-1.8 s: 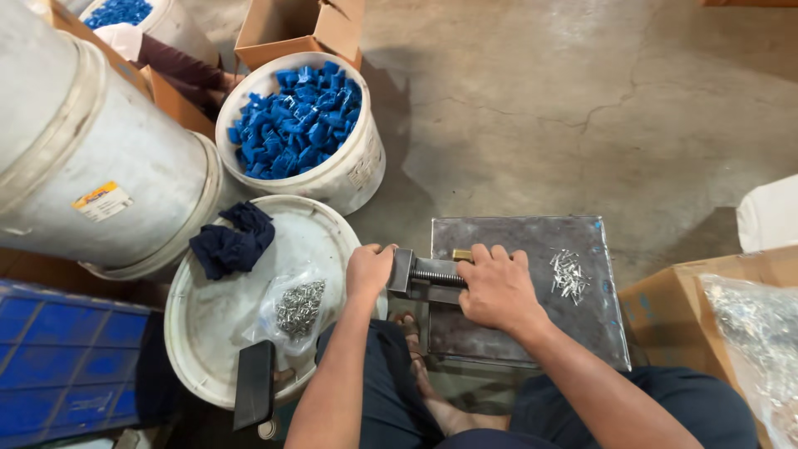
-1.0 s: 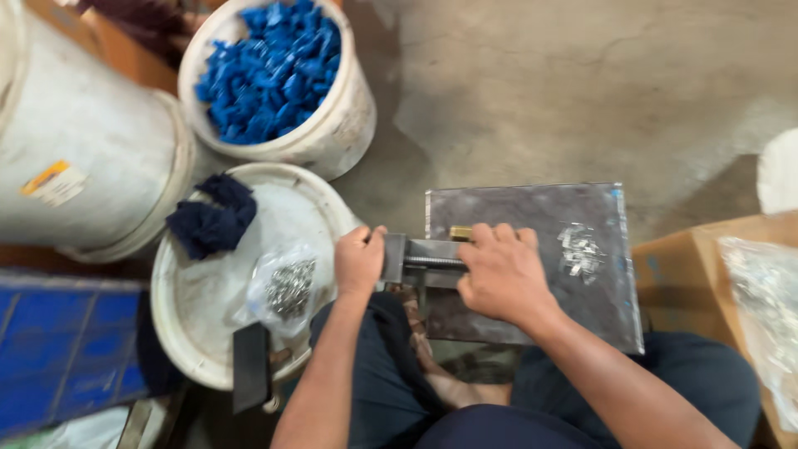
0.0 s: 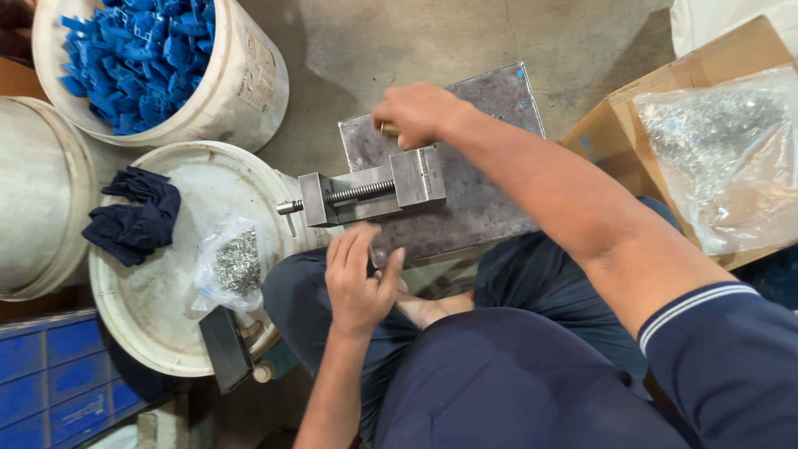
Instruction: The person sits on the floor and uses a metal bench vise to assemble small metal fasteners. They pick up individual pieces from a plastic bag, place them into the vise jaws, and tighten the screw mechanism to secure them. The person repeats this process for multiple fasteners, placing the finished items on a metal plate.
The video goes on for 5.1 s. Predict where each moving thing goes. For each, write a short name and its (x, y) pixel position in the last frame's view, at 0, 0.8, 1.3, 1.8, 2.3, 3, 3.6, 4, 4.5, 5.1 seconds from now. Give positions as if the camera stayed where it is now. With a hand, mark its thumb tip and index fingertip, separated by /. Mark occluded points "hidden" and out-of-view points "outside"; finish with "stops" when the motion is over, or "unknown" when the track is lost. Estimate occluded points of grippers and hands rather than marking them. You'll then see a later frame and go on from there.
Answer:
brass bar: (389, 128) (429, 137) hidden hidden hidden (441, 178) (440, 156) (440, 140) (476, 167) (512, 195)
left hand: (400, 253)/(375, 229) (424, 221)/(420, 159) (419, 218)/(420, 164) (420, 220)/(418, 167) (422, 222)/(423, 170) (421, 222)/(422, 162) (422, 222)/(421, 167) (419, 224)/(422, 160) (420, 221)/(415, 168) (418, 225)/(411, 153)
right hand: (402, 142)/(380, 125) (415, 94)/(431, 139) (411, 113)/(432, 149) (409, 138)/(435, 167) (412, 167)/(436, 191) (424, 183)/(446, 203) (408, 162)/(434, 185) (409, 125)/(431, 154) (404, 146)/(424, 175) (487, 178)/(488, 209)

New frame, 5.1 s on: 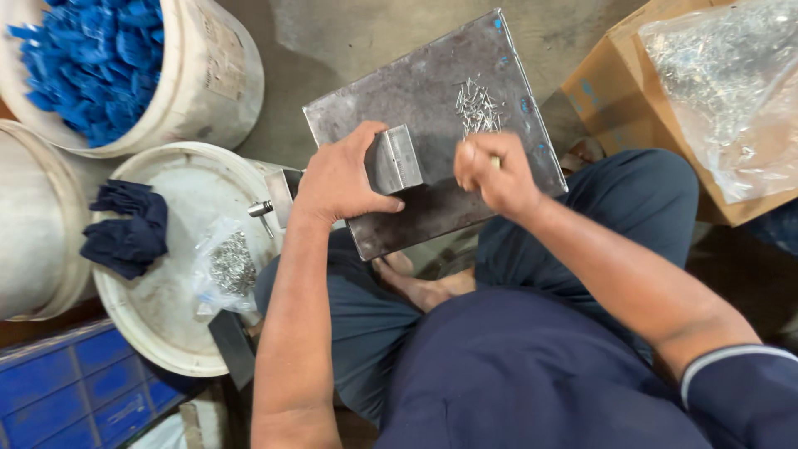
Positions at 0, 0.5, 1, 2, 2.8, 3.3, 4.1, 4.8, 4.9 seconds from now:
brass bar: (494, 162) (469, 188) (470, 190) (395, 93) (390, 115) stops
steel vise with screw handle: (345, 176) (359, 178) (359, 178) (373, 154) (368, 161) (365, 170) (356, 174) (347, 178) (347, 178)
left hand: (398, 205)/(381, 127) (321, 168)/(336, 96) (338, 159)/(346, 94) (235, 179)/(245, 155) (228, 158)/(246, 140) (297, 214)/(297, 195) (270, 197)/(270, 193) (385, 173)/(464, 170) (388, 171)/(470, 173)
right hand: (463, 146)/(470, 181) (439, 205)/(454, 191) (445, 204)/(454, 190) (390, 111)/(385, 93) (379, 158)/(378, 109) (498, 178)/(505, 134) (478, 199)/(481, 174) (432, 200)/(389, 100) (440, 193)/(392, 101)

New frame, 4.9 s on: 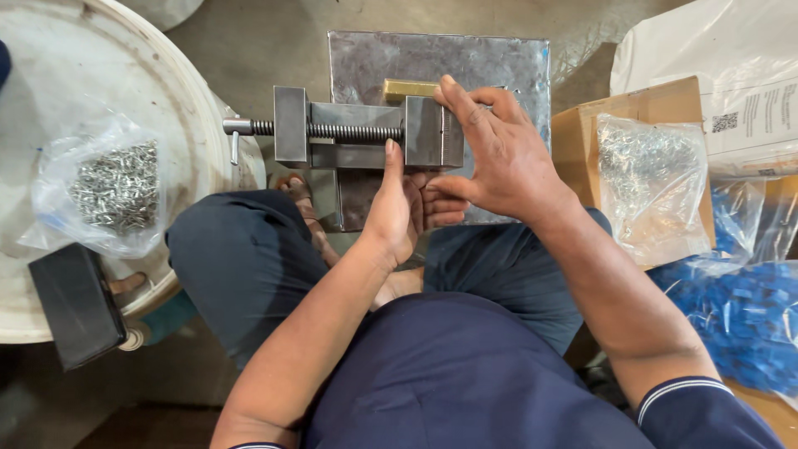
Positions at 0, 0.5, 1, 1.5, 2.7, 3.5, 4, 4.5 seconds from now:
steel vise with screw handle: (365, 132) (365, 132) (365, 132) (365, 132) (365, 132) (361, 136) (344, 137) (359, 136)
bunch of small metal pins: (443, 131) (429, 185) (426, 197) (424, 200) (83, 190) hidden hidden hidden
left hand: (385, 145)/(457, 178) (391, 142)/(458, 176) (391, 146)/(453, 169) (403, 173)/(432, 181) (47, 138)/(68, 139) (222, 134)/(226, 110) (220, 105)/(222, 97) (198, 128)/(177, 108)
right hand: (438, 186)/(450, 75) (439, 219)/(452, 135) (489, 209)/(515, 152) (482, 206)/(486, 170) (489, 188)/(494, 166) (469, 204)/(471, 177) stops

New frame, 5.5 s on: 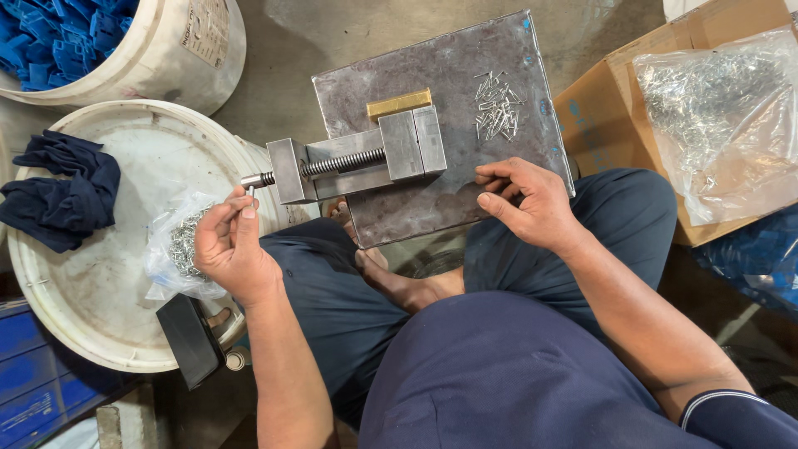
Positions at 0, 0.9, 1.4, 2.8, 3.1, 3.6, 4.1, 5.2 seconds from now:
small metal pin: hidden hidden hidden hidden hidden (485, 168) (460, 189) (499, 126)
left hand: (251, 210)/(233, 205) (274, 208)/(240, 187) (420, 235)/(412, 234) (470, 193)/(462, 178) (477, 187)/(470, 174) (475, 195)/(469, 177) (446, 185)/(459, 203) (200, 150)/(216, 140)
right hand: (482, 198)/(481, 171) (483, 194)/(480, 171) (461, 138)/(468, 79) (488, 159)/(489, 151) (490, 168)/(490, 153) (492, 172)/(496, 162) (462, 190)/(464, 180) (501, 139)/(498, 128)

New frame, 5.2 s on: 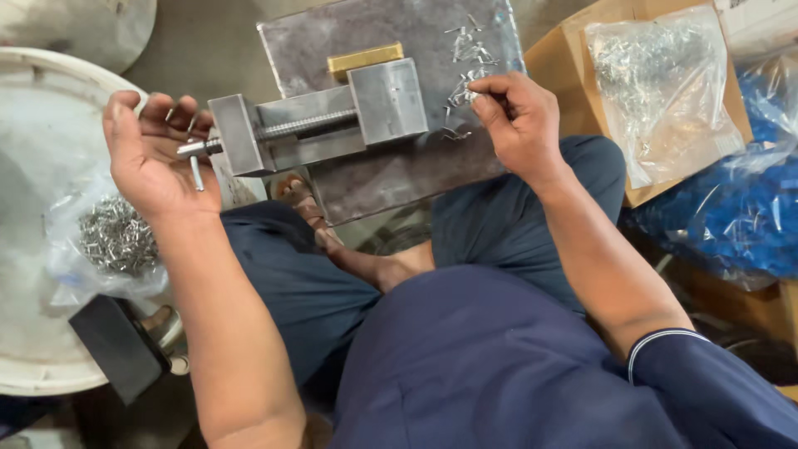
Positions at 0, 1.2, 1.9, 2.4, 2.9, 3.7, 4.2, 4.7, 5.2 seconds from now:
small metal pin: (471, 91) (470, 131) (403, 77) (395, 85) stops
left hand: (115, 115)/(135, 104) (190, 102)/(173, 94) (167, 85)/(165, 88) (156, 73)/(187, 97) (193, 90)/(186, 105) (202, 128)/(194, 126) unknown
right hand: (475, 105)/(473, 93) (477, 134)/(478, 132) (412, 64)/(414, 66) (401, 72)/(406, 68) (447, 80)/(444, 71) (463, 141)/(457, 120) unknown

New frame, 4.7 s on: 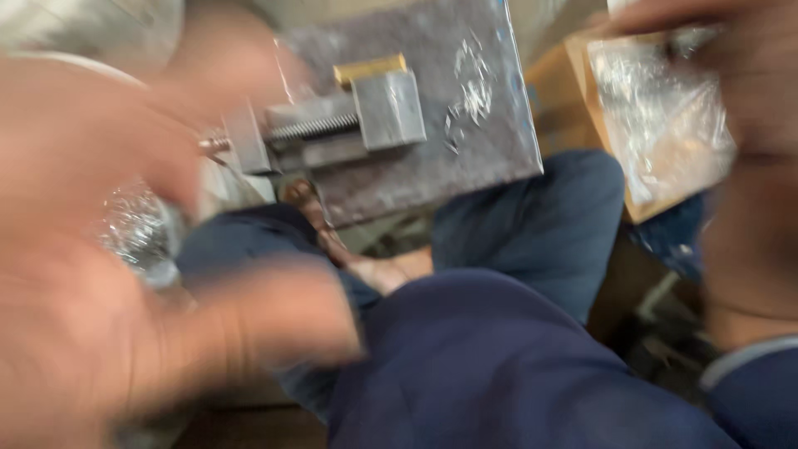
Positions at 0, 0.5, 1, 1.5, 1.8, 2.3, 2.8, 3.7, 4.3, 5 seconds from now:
small metal pin: hidden (454, 147) (456, 162) (431, 177) (428, 134) (401, 93) (397, 93) (397, 93) hidden hidden
small metal pin: hidden hidden hidden hidden hidden hidden hidden (436, 143) (429, 155) (430, 158)
left hand: (78, 157)/(45, 151) (445, 195)/(439, 191) (445, 172)/(442, 151) (418, 173)/(425, 192) (416, 170)/(427, 184) (431, 176)/(433, 181) (430, 176)/(439, 163) (422, 178)/(429, 166) (428, 168)/(437, 172) (422, 164)/(427, 171)
right hand: (555, 85)/(547, 58) (468, 158)/(466, 148) (470, 154)/(468, 157) (440, 174)/(438, 173) (428, 131)/(432, 123) (407, 93)/(411, 83) (426, 96)/(423, 82) (459, 152)/(446, 143) (442, 161)/(439, 149) (438, 158)/(439, 151)

